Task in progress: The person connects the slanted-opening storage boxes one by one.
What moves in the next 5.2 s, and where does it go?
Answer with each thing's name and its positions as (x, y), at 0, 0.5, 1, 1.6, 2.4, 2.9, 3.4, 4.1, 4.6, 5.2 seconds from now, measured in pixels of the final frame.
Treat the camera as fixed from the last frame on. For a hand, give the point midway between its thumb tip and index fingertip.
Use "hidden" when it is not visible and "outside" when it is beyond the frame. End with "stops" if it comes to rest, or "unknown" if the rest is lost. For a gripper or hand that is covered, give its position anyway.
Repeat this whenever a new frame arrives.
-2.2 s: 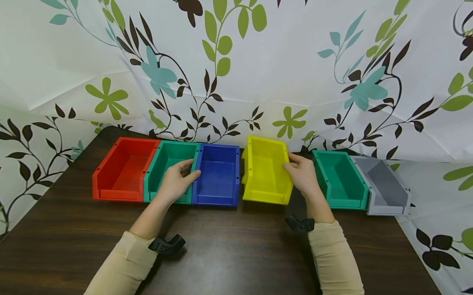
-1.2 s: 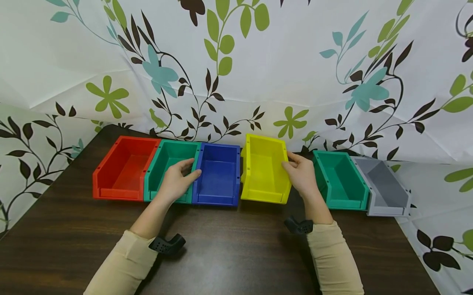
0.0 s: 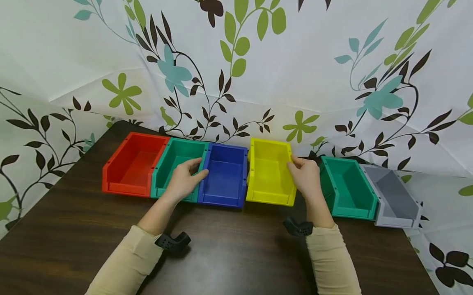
yellow storage bin: (271, 172) (269, 171) (271, 170) (270, 170) (270, 172) (270, 173) (270, 174) (269, 176) (267, 179) (251, 180)
blue storage bin: (224, 175) (224, 175) (224, 175) (224, 175) (224, 175) (224, 175) (224, 175) (224, 175) (224, 175) (209, 175)
green storage bin: (180, 169) (180, 169) (180, 169) (180, 169) (180, 169) (180, 169) (180, 169) (180, 169) (180, 169) (164, 168)
red storage bin: (135, 165) (135, 165) (135, 165) (135, 165) (135, 165) (135, 165) (135, 165) (135, 165) (135, 165) (120, 162)
right hand: (290, 157) (266, 159) (249, 171) (248, 171) unknown

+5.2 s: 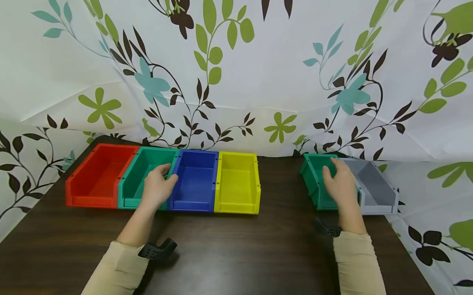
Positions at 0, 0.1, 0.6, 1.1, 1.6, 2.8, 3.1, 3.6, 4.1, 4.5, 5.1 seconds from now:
yellow storage bin: (237, 183) (234, 183) (221, 182) stops
green storage bin: (327, 181) (327, 181) (322, 181) (304, 181) (288, 181) (263, 176) (263, 175) (261, 176) (261, 175) (261, 177) (260, 180)
gray storage bin: (373, 187) (373, 187) (367, 186) (347, 184) (337, 183) stops
blue storage bin: (194, 181) (191, 181) (176, 180) stops
green storage bin: (148, 178) (144, 177) (129, 178) (125, 179) stops
red storage bin: (101, 176) (98, 176) (80, 177) (76, 177) stops
left hand: (165, 170) (162, 169) (149, 169) (157, 165) (192, 174) (193, 175) unknown
right hand: (329, 163) (339, 166) (340, 176) (322, 175) (303, 175) (283, 170) (282, 166) (277, 164) (239, 168) (238, 171) (237, 175)

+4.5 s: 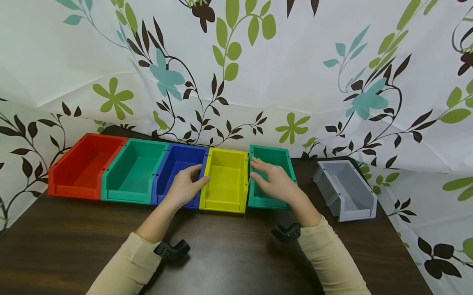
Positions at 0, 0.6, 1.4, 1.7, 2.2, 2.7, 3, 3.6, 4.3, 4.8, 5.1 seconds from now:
gray storage bin: (346, 189) (346, 189) (346, 189) (346, 189) (346, 189) (345, 189) (328, 189) (315, 182) stops
right hand: (249, 170) (247, 174) (246, 177) (259, 170) (322, 161) (366, 181) (349, 187) (336, 179) (337, 176) (337, 173) (337, 171)

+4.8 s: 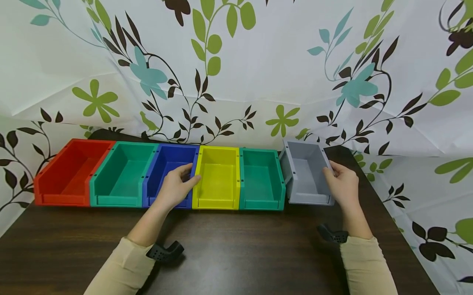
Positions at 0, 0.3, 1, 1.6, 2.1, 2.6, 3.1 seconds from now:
gray storage bin: (307, 172) (307, 173) (307, 173) (307, 173) (304, 177) (303, 179) (302, 180)
right hand: (329, 164) (329, 163) (290, 161) (287, 162) (284, 167) (283, 169) (279, 172)

